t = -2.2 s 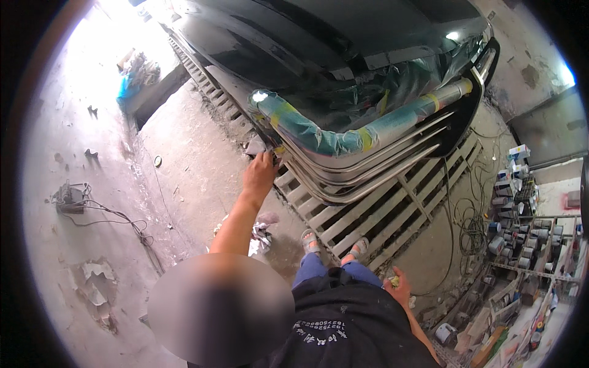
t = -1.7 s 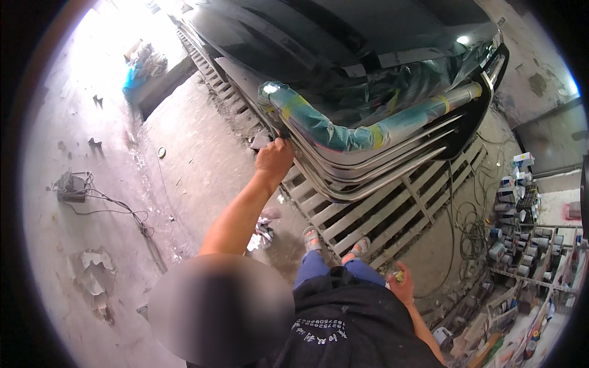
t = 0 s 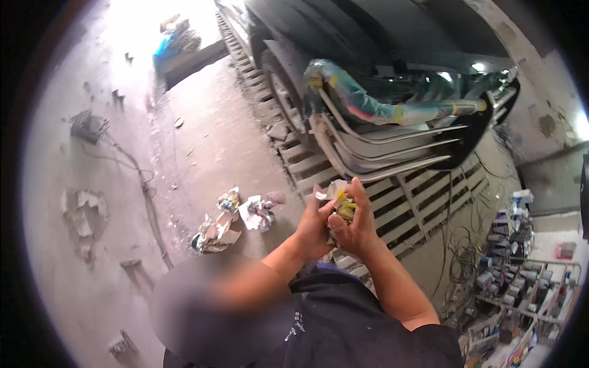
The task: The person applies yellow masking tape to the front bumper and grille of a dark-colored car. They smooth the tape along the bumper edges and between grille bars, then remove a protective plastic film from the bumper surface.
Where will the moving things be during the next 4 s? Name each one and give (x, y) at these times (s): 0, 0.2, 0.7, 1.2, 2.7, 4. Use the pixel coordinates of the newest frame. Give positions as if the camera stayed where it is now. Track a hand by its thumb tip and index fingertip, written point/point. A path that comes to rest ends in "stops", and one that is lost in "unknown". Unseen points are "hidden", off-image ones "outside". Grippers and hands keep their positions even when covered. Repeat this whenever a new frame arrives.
crumpled wad of yellow tape and paper: (339, 202) (302, 221) (236, 235) (196, 244) hidden hidden
left hand: (324, 190)/(356, 197) (305, 213)/(322, 210) (240, 220)/(249, 216) (186, 235)/(193, 232) (290, 144)/(294, 146) (314, 119)/(322, 125)
right hand: (332, 215)/(358, 181) (309, 231)/(315, 192) (234, 250)/(222, 215) (252, 205)/(260, 190) (324, 282)/(332, 277) (318, 282)/(323, 281)

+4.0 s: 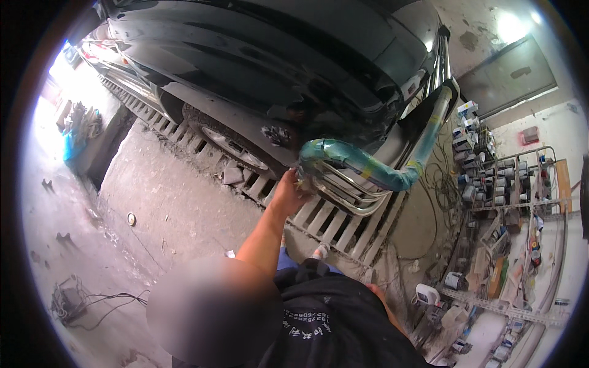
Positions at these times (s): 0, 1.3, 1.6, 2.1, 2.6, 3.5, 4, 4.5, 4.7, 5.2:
crumpled wad of teal masking film: (305, 181) (340, 228) (358, 247) (359, 262) (378, 266) (406, 253) (404, 262) (396, 263) (388, 261) (386, 268)
strip of yellow tape with paper: hidden (283, 161) (290, 159) (273, 125) (343, 87) hidden hidden hidden hidden hidden
torn gray masking scrap: hidden hidden hidden hidden hidden (296, 149) (289, 152) (240, 151) (255, 183) (290, 183)
left hand: (295, 171)/(305, 173) (330, 229)/(333, 228) (288, 156)/(293, 163) (286, 131)/(290, 134) (317, 48)/(328, 53) (309, 174)/(289, 165) (300, 161)/(286, 153) (245, 136)/(249, 139) (260, 161)/(263, 163) (291, 158)/(294, 166)
right hand: (362, 288)/(363, 284) (338, 238)/(357, 207) (366, 242)/(372, 222) (365, 257)/(370, 240) (387, 260)/(392, 243) (398, 258)/(421, 232) (397, 265)/(420, 243) (388, 269)/(406, 243) (381, 268)/(396, 241) (377, 272)/(397, 246)

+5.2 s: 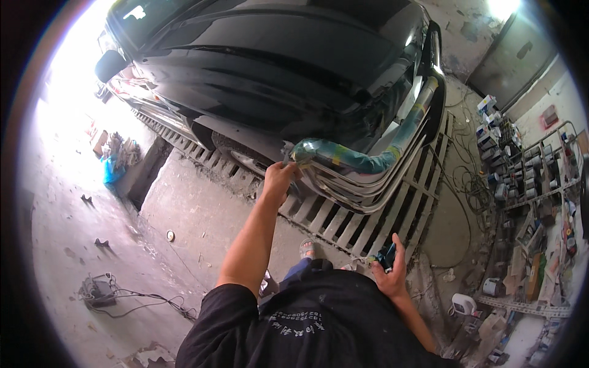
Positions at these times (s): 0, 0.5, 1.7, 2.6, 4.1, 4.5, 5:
crumpled wad of teal masking film: (385, 258) (379, 256) (391, 259) (411, 258) stops
torn gray masking scrap: (294, 184) (295, 182) hidden (284, 194) (284, 189) (275, 195) (276, 188)
left hand: (294, 163)/(297, 170) (295, 164)/(300, 167) (296, 164)/(299, 168) (280, 176)/(282, 180) (288, 164)/(291, 169) (275, 171)/(275, 176) (286, 162)/(287, 167)
right hand: (374, 262)/(395, 236) (368, 263)/(388, 236) (381, 264)/(401, 239) (402, 263)/(419, 240) stops

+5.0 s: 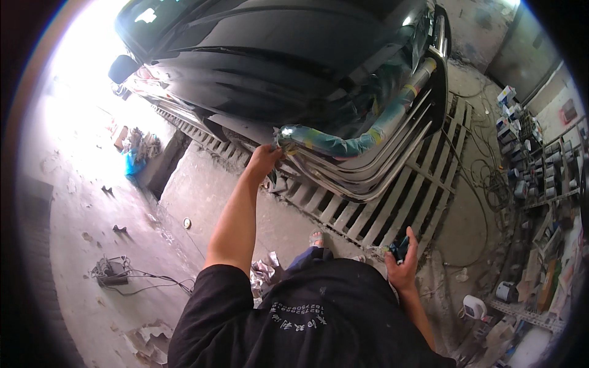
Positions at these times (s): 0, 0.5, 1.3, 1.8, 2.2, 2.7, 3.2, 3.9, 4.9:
crumpled wad of teal masking film: (399, 249) (386, 242) (378, 244) (377, 242) (374, 244) (368, 244) (361, 242) (369, 238) (375, 244)
torn gray masking scrap: (272, 175) (274, 194) (281, 181) (286, 171) (282, 149) (267, 131) (268, 121) (291, 165) (370, 216)
left hand: (281, 150)/(283, 155) (284, 172)/(280, 171) (315, 160)/(310, 160) (294, 168)/(295, 167) (288, 140)/(293, 140) (271, 135)/(271, 132) (273, 124)/(271, 124) (300, 164)/(301, 163) (376, 218)/(380, 222)
right hand: (389, 253)/(410, 229) (376, 246)/(397, 221) (369, 247)/(389, 222) (364, 247)/(385, 222) (363, 247)/(386, 223) (360, 248)/(381, 223) (352, 245)/(375, 221) (355, 239)/(384, 215) (373, 245)/(398, 218)

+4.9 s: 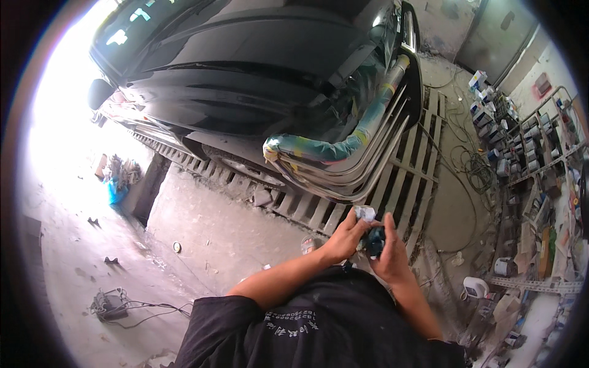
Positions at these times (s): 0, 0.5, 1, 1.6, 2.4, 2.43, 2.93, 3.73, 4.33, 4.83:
crumpled wad of teal masking film: (374, 241) (362, 250) (345, 239) (327, 253) (314, 259) (315, 259) (285, 209) (272, 192) stops
left hand: (371, 216)/(374, 220) (365, 237)/(367, 230) (345, 235)/(360, 232) (273, 169)/(282, 168) (279, 137)/(289, 156) (279, 137)/(288, 158) (277, 136)/(280, 152) (268, 132)/(276, 143) (267, 142)/(271, 148) (265, 141)/(268, 144)
right hand: (371, 243)/(393, 213) (356, 260)/(382, 217) (327, 238)/(353, 202) (342, 229)/(363, 214) (324, 241)/(337, 227) (324, 241)/(337, 227) (298, 188)/(306, 175) (283, 169)/(289, 157) (283, 169)/(291, 159) (279, 169)/(280, 161)

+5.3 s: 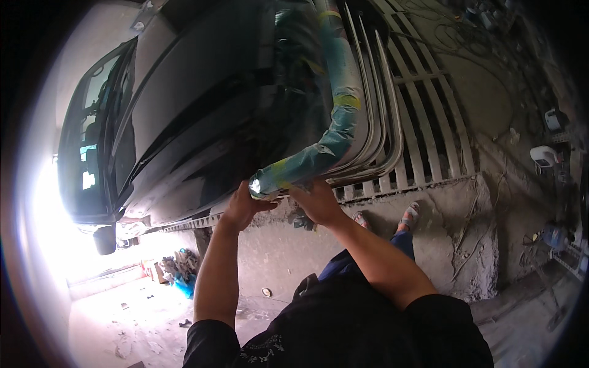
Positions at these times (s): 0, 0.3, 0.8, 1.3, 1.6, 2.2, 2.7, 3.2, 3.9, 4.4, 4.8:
crumpled wad of teal masking film: (302, 218) (304, 220) (331, 229) (319, 255) (326, 264) (391, 254) (443, 228) (447, 221) (449, 219) (440, 221) (438, 221)
left hand: (250, 179)/(272, 180) (268, 193)/(266, 185) (242, 217)/(240, 226) (302, 248)/(296, 239) (301, 243)/(313, 231) (283, 189)/(287, 185) (275, 192)/(277, 191) (273, 191)/(275, 187) (262, 193)/(269, 191) (267, 190)/(273, 194) (261, 192)/(268, 193)
right hand: (291, 191)/(291, 176) (294, 192)/(294, 176) (319, 207)/(321, 184) (294, 263)/(291, 216) (320, 243)/(326, 213) (387, 236)/(389, 210) (441, 211)/(437, 191) (445, 204)/(440, 186) (448, 201)/(443, 184) (438, 203)/(434, 186) (435, 202)/(430, 186)

